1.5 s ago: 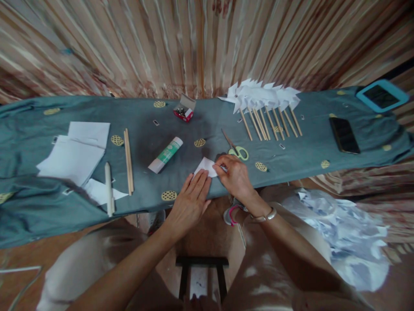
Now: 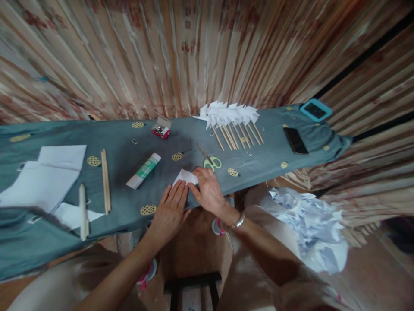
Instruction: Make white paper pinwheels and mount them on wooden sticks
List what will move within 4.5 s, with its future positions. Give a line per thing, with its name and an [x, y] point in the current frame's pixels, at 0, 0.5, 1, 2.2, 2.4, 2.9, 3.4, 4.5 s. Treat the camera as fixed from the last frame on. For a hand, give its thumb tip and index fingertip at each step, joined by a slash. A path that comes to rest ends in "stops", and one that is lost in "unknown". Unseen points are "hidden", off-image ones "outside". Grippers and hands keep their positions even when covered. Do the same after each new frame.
white paper square: [186, 179] [186, 179] [186, 180] [191, 171] [193, 176] [188, 189] [187, 186] [186, 183]
left hand: [188, 206]/[188, 187] [177, 209]/[178, 190] [170, 214]/[169, 195] [187, 184]/[194, 179] [188, 187]/[191, 186] [184, 206]/[187, 201] [178, 194]/[181, 192] [194, 212]/[195, 191]
right hand: [190, 183]/[191, 173] [202, 180]/[197, 173] [212, 182]/[200, 174] [203, 186]/[195, 180] [212, 191]/[198, 182] [200, 196]/[195, 195] [198, 186]/[196, 183] [196, 183]/[194, 181]

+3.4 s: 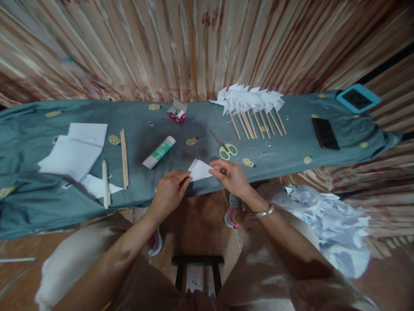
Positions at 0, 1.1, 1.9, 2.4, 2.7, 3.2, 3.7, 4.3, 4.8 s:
white paper square: [199, 170] [198, 168] [198, 168] [199, 168] [198, 169] [198, 171] [197, 170] [196, 172] [191, 167]
left hand: [190, 177]/[192, 176] [204, 197]/[206, 176] [204, 197]/[205, 176] [204, 197]/[205, 175] [201, 197]/[203, 177] [180, 204]/[182, 185] [181, 200]/[180, 185] [185, 171]/[182, 166] [188, 170]/[183, 178]
right hand: [210, 171]/[208, 169] [208, 169]/[206, 166] [208, 168]/[205, 165] [208, 171]/[207, 162] [214, 171]/[213, 161] [224, 172]/[215, 162] [208, 176]/[206, 165] [213, 173]/[209, 175] [223, 164]/[213, 154]

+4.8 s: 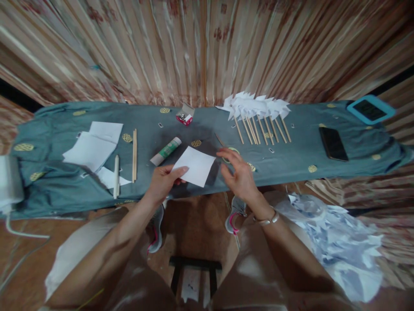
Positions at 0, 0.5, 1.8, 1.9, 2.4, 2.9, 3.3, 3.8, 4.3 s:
white paper square: [194, 166] [186, 155] [168, 141] [170, 142] [170, 142] [170, 141] [169, 142] [171, 143] [172, 144]
green-handled scissors: [226, 150] [224, 148] [191, 178] stops
left hand: [191, 168]/[186, 176] [177, 159]/[176, 161] [163, 146]/[161, 148] [164, 147]/[162, 148] [164, 147]/[164, 148] [164, 146]/[163, 148] [164, 147]/[163, 149] [166, 149]/[166, 150] [168, 150]/[167, 151]
right hand: [224, 165]/[215, 155] [229, 155]/[229, 152] [188, 191]/[183, 183] stops

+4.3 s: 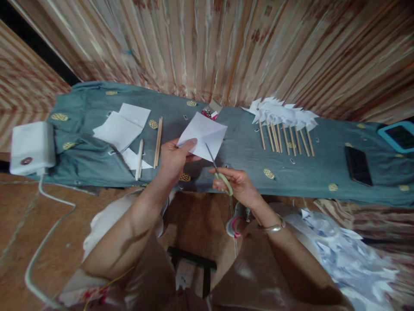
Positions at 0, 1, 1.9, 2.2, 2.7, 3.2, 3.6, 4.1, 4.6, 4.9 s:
white paper square: [202, 136] [203, 137] [202, 138] [196, 132] [215, 159] [220, 169] [225, 164] [225, 146] [215, 147] [213, 147]
green-handled scissors: [217, 171] [216, 170] [216, 170] [219, 171] [256, 152] [246, 159] [251, 158] [248, 152] [235, 156] [234, 155]
left hand: [199, 140]/[195, 142] [200, 141]/[197, 144] [199, 141]/[196, 144] [191, 136]/[189, 137] [209, 158]/[206, 158] [216, 168]/[213, 165] [210, 152]/[204, 156] [230, 171]/[223, 161] [221, 158]/[216, 153] [219, 155]/[212, 151]
right hand: [213, 184]/[207, 174] [211, 184]/[208, 174] [210, 186]/[207, 175] [217, 187]/[214, 180] [242, 160]/[244, 152] [234, 174]/[238, 161] [240, 173]/[242, 160] [232, 159]/[240, 152] [220, 162]/[227, 153] [218, 165]/[225, 157]

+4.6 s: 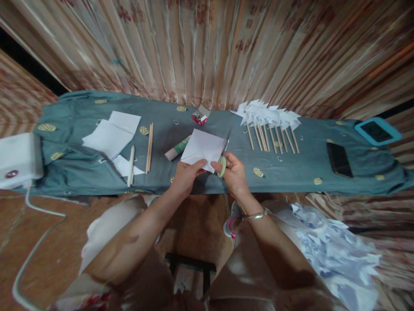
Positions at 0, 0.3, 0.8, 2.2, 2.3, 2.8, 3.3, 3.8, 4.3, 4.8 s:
white paper square: [204, 150] [201, 150] [187, 140] [191, 142] [190, 142] [190, 142] [193, 144] stops
green-handled scissors: [223, 157] [221, 157] [208, 179] [206, 177] stops
left hand: [209, 160]/[206, 156] [207, 157]/[202, 154] [194, 148]/[188, 145] [196, 149]/[190, 147] [196, 150]/[191, 148] [195, 151]/[190, 149] [197, 153]/[193, 151] stops
right hand: [209, 164]/[216, 155] [207, 167]/[214, 159] [203, 191]/[200, 185] [202, 188]/[200, 186] [202, 188]/[200, 185] [200, 191]/[201, 184] [200, 190]/[201, 183] stops

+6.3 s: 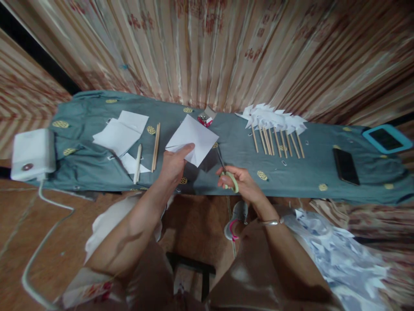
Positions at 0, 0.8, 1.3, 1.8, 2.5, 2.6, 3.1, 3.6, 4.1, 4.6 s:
white paper square: [192, 141] [222, 173] [233, 163] [241, 151] [215, 148] [210, 144] [205, 140] stops
green-handled scissors: [224, 170] [246, 155] [259, 152] [270, 149] [244, 151] [240, 156] [227, 176] [226, 178] stops
left hand: [197, 145]/[192, 141] [224, 176]/[218, 169] [221, 173]/[214, 178] [219, 162]/[216, 166] [212, 147]/[211, 145] [206, 142]/[207, 141] [202, 137]/[204, 139] [203, 141]/[205, 139] stops
right hand: [219, 178]/[218, 177] [231, 161]/[235, 157] [243, 154]/[249, 151] [255, 149]/[260, 148] [236, 150]/[235, 154] [238, 154]/[230, 159] [223, 186]/[218, 185] [220, 188]/[219, 187] stops

